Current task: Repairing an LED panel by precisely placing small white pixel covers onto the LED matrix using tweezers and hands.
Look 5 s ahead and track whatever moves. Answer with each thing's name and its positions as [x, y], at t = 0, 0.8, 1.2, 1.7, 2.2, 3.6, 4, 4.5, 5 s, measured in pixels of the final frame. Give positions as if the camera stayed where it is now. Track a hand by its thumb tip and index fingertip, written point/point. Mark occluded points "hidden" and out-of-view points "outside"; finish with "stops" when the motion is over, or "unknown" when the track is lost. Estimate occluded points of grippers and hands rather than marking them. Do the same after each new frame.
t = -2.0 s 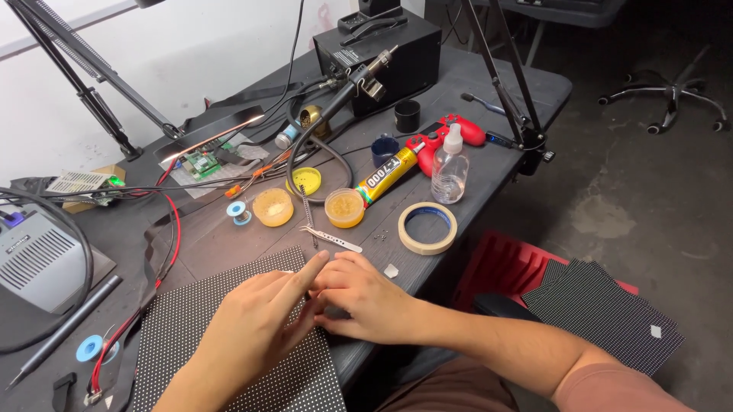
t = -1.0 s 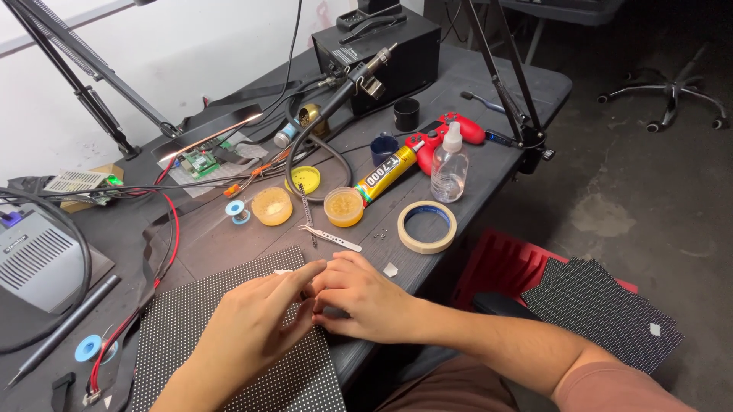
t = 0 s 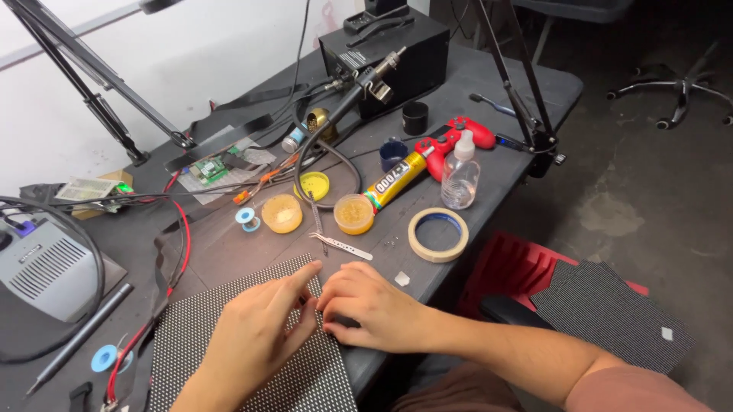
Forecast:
small black screwdriver with purple cap: hidden hidden [289, 282] [287, 309] [285, 333] [271, 333] [257, 326] [264, 334] [271, 339]
left hand: [314, 305]/[317, 270] [284, 292]/[295, 252] [282, 297]/[291, 253] [287, 313]/[280, 305] [289, 345]/[275, 345] [265, 333]/[263, 337] [253, 331]/[240, 345] [252, 348]/[250, 345] [251, 349]/[252, 349]
right hand: [322, 327]/[331, 321] [319, 323]/[326, 319] [320, 326]/[324, 319] [322, 327]/[327, 322] [322, 325]/[329, 324] [363, 281]/[369, 279] [366, 274]/[365, 271] [313, 349]/[310, 334] [305, 338]/[307, 333]

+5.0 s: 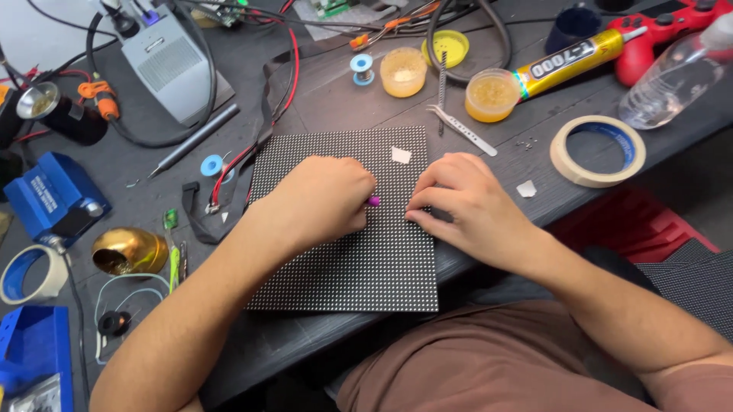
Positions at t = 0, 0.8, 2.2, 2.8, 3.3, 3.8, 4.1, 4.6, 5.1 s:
small black screwdriver with purple cap: [373, 201] [360, 186] [361, 182] [365, 191] [368, 195] [373, 194] [378, 199] [373, 202] [372, 204]
left hand: [351, 204]/[352, 204] [346, 203]/[333, 199] [350, 184]/[336, 192] [343, 200]/[333, 198] [346, 208]/[338, 203] [353, 199]/[342, 198] [361, 203]/[355, 200] [360, 210]/[350, 210] [357, 210]/[346, 210]
right hand: [412, 212]/[415, 208] [405, 212]/[407, 208] [400, 207]/[411, 209] [455, 181]/[462, 177] [484, 183]/[491, 185] [455, 178]/[455, 172] [395, 227]/[397, 208] [385, 218]/[396, 207] [385, 215]/[398, 204]

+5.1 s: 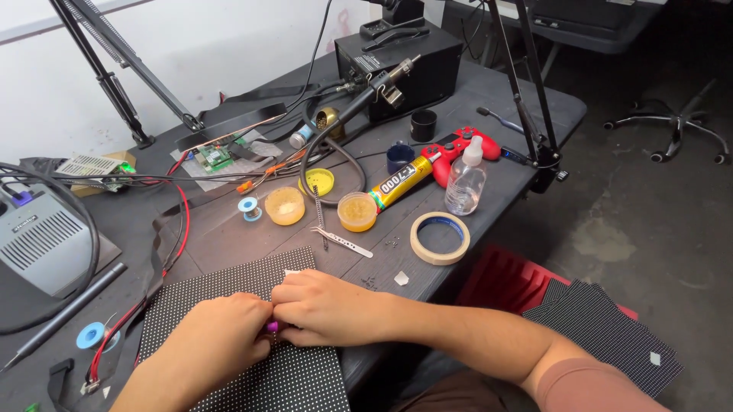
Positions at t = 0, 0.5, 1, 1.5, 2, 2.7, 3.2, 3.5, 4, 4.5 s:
small black screwdriver with purple cap: [271, 327] [280, 323] [331, 315] [341, 311] [341, 307] [329, 299] [360, 301] [356, 300] [270, 285] [239, 321]
left hand: [258, 338]/[247, 340] [280, 329]/[264, 332] [330, 323]/[322, 312] [340, 312]/[330, 310] [344, 309]/[337, 304] [325, 306]/[321, 303] [346, 300]/[349, 302] [345, 296]/[345, 303] [287, 291]/[271, 297] [234, 331]/[228, 338]
right hand: [281, 335]/[292, 322] [309, 310]/[316, 303] [353, 288]/[360, 281] [348, 291]/[353, 286] [348, 285]/[350, 281] [353, 256]/[360, 259] [360, 271]/[367, 270] [361, 274]/[366, 273] [356, 303]/[348, 285] outside/[311, 381]

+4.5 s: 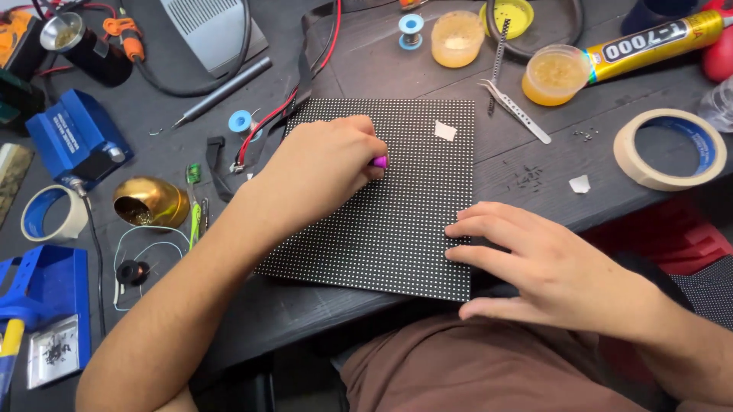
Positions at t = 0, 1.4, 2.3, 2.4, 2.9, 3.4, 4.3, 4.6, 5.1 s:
small black screwdriver with purple cap: [380, 161] [379, 169] [413, 177] [412, 175] [419, 184] [451, 195] [468, 187] [468, 192] [459, 188]
left hand: [374, 170]/[365, 174] [426, 185]/[420, 144] [428, 190]/[438, 138] [430, 189]/[440, 138] [435, 196]/[451, 150] [455, 210]/[498, 161] [464, 206]/[519, 151] [465, 210]/[512, 162] [460, 209]/[501, 163]
right hand: [461, 317]/[451, 256] [452, 315]/[452, 259] [453, 312]/[463, 262] [452, 313]/[462, 262] [458, 316]/[463, 263] [506, 328]/[498, 273] [471, 254]/[479, 228] [459, 241]/[465, 214] [451, 232]/[471, 219]

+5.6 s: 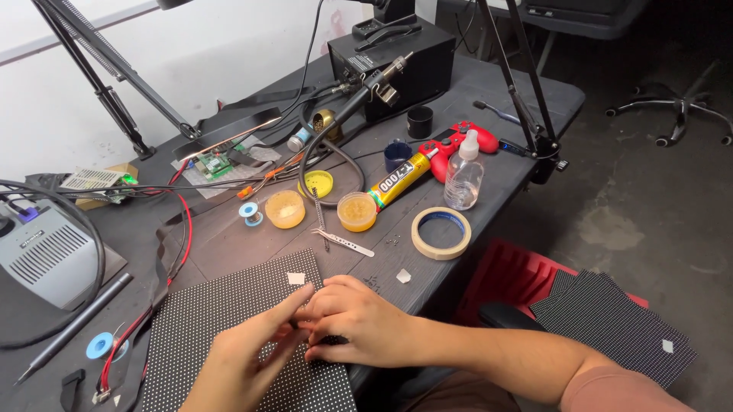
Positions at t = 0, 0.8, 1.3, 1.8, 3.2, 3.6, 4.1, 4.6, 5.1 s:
small black screwdriver with purple cap: [294, 325] [294, 325] [296, 330] hidden [291, 333] [258, 325] [247, 321] stops
left hand: [300, 343]/[308, 292] [306, 336]/[302, 287] [308, 334]/[304, 294] [311, 344]/[314, 304] [301, 342]/[295, 292] [270, 328]/[255, 282] [256, 316]/[236, 277] [262, 318]/[241, 278] [262, 320]/[240, 275]
right hand: [308, 361]/[303, 332] [309, 355]/[314, 340] [310, 355]/[304, 331] [314, 356]/[320, 342] [310, 355]/[318, 342] stops

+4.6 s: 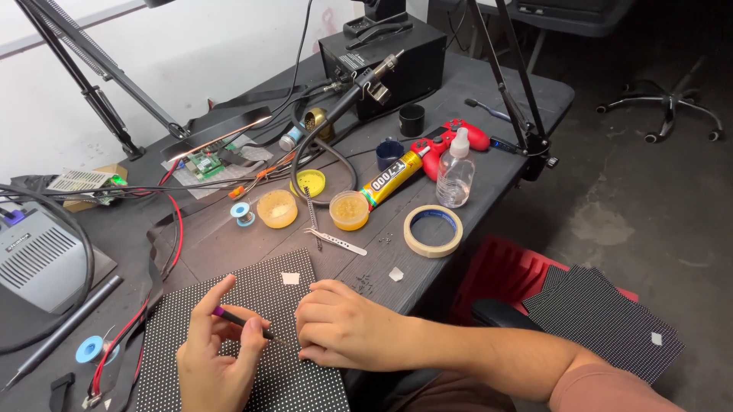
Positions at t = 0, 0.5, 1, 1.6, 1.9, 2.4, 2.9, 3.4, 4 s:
small black screwdriver with purple cap: [242, 323] [243, 323] [241, 326] [237, 327] [232, 327] [237, 334] [243, 340] [247, 356] [267, 334]
left hand: [255, 320]/[233, 280] [254, 321]/[231, 277] [254, 324]/[244, 287] [256, 329]/[244, 298] [249, 332]/[242, 302] [255, 338]/[249, 312] [262, 341]/[256, 315] [271, 355]/[280, 316] [258, 359]/[289, 305]
right hand: [299, 353]/[308, 343] [302, 352]/[307, 345] [325, 285]/[332, 279] [347, 280]/[349, 277] [345, 281]/[351, 279] [307, 358]/[300, 338] [303, 355]/[300, 338] [311, 353]/[309, 340] [316, 355]/[315, 341]

